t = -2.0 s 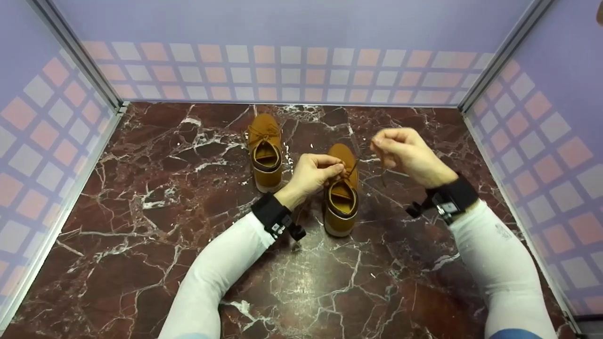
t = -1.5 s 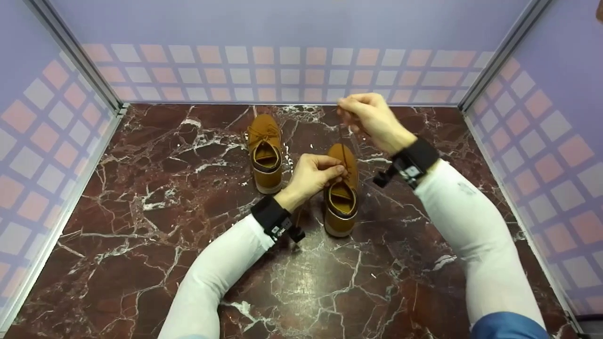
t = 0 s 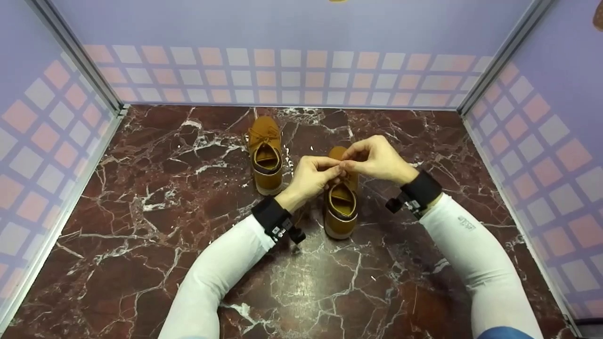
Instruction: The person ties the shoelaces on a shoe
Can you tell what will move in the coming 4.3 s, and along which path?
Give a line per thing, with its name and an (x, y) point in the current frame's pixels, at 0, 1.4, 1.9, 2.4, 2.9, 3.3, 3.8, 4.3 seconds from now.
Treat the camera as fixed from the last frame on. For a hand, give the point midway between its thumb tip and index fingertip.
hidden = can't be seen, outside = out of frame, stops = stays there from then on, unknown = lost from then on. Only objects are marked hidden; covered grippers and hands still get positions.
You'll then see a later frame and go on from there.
left hand: (341, 164) (316, 183) (320, 172) (332, 167) (347, 160) (355, 171) (354, 183) (356, 191)

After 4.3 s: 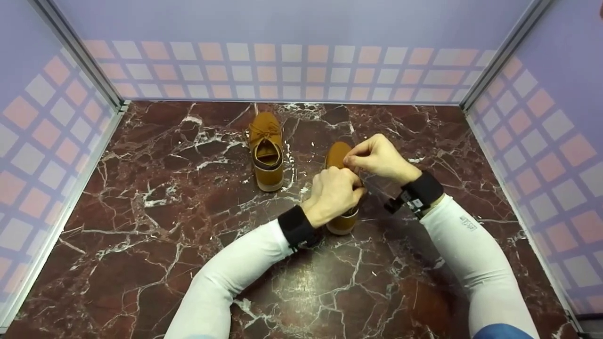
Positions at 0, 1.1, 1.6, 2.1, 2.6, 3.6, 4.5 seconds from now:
left hand: (357, 186) (346, 165) (343, 164) (341, 163) (341, 164) (341, 170) (342, 163)
right hand: (342, 158) (342, 159) (346, 180) (350, 172) (344, 168) (346, 167) (347, 163)

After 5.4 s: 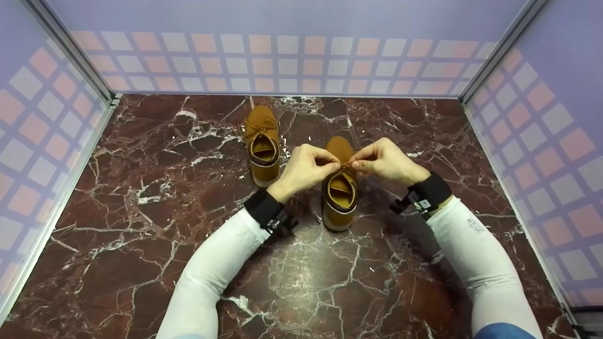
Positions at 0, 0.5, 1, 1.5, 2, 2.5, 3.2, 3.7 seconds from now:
tan lace-up shoe: (340, 185) (340, 184) (342, 185) (344, 184) (343, 184) (337, 181) (314, 154) (313, 143)
left hand: (336, 161) (335, 160) (332, 161) (326, 164) (324, 164) (323, 163) (292, 137) (294, 126)
right hand: (348, 161) (349, 158) (357, 160) (362, 166) (358, 172) (350, 162) (319, 141) (317, 130)

